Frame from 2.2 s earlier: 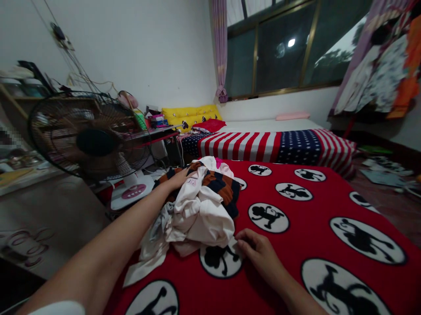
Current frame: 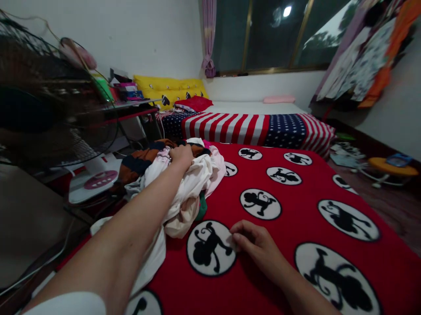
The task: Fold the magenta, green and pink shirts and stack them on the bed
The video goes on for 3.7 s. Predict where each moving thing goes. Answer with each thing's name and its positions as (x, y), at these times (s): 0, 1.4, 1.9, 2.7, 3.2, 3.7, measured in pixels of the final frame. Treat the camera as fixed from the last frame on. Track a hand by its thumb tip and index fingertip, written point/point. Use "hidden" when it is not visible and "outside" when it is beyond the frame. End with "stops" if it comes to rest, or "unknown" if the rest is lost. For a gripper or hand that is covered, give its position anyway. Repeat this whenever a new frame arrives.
pile of mixed clothes: (176, 186) (166, 194) (166, 194) (166, 194) (166, 194) (169, 191)
left hand: (195, 156)/(187, 152) (212, 211)/(220, 201) (223, 242)/(230, 248) (222, 240)/(227, 249) (214, 242)/(225, 242) (140, 167)/(135, 168)
right hand: (234, 236)/(232, 239) (234, 232)/(231, 233) (233, 236)/(226, 234) (232, 244)/(225, 243) (228, 241)/(226, 246) (229, 240)/(228, 247)

